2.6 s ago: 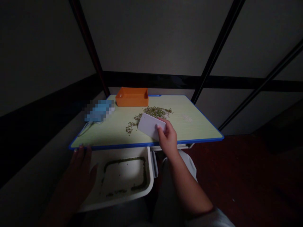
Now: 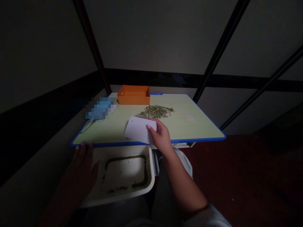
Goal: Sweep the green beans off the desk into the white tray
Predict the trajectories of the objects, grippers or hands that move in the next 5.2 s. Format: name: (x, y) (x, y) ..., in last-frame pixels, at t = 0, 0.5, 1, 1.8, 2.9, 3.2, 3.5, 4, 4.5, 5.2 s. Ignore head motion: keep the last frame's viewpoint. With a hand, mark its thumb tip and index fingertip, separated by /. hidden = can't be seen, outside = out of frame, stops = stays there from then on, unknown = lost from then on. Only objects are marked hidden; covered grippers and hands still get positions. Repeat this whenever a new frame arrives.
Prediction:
white plastic scraper card: (141, 130) (139, 131) (140, 132) (148, 125) (144, 127) (146, 127) (146, 127) (146, 126) (145, 127) (143, 126)
right hand: (147, 125)/(147, 120) (147, 127)/(146, 121) (148, 126)/(147, 120) (156, 122)/(156, 117) (152, 125)/(150, 119) (153, 124)/(151, 119) (153, 125)/(151, 119) (153, 124)/(151, 119) (152, 125)/(151, 119) (150, 125)/(148, 121)

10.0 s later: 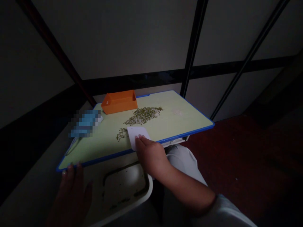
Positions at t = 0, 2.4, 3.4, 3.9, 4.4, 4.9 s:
white plastic scraper card: (138, 136) (153, 117) (139, 131) (137, 132) (135, 134) (132, 135)
right hand: (140, 147)/(134, 138) (161, 124)/(155, 119) (145, 129)/(144, 130) (144, 130)/(143, 131) (141, 132)/(141, 133) (138, 133)/(138, 136)

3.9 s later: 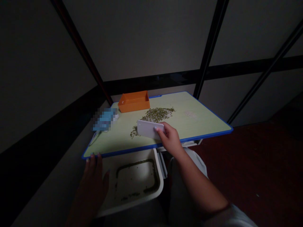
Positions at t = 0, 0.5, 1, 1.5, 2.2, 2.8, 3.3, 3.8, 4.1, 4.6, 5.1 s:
white plastic scraper card: (150, 130) (148, 132) (145, 132) (145, 131) (143, 133) (143, 134) (141, 135) (138, 139) (137, 141) (134, 130) (126, 137)
right hand: (157, 128)/(156, 129) (154, 130)/(154, 131) (151, 131)/(151, 134) (151, 130)/(151, 134) (150, 130)/(150, 135) (149, 131)/(150, 135) (147, 133)/(148, 136) (145, 135)/(148, 140) (144, 137)/(147, 142) (141, 122)/(138, 118) (111, 129)/(107, 120)

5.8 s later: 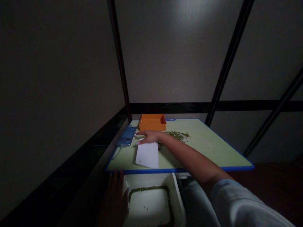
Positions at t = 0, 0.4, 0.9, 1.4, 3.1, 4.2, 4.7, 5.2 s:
white plastic scraper card: (147, 154) (172, 134) (174, 149) (171, 150) (175, 152) (173, 153) stops
pile of green beans: (176, 136) (177, 136) (178, 135) (179, 137) (168, 137) stops
right hand: (137, 144)/(135, 135) (181, 125)/(179, 133) (181, 141)/(182, 148) (180, 141)/(180, 148) (180, 147)/(183, 142) (178, 148)/(181, 143) (176, 149)/(179, 143) (176, 148)/(178, 143)

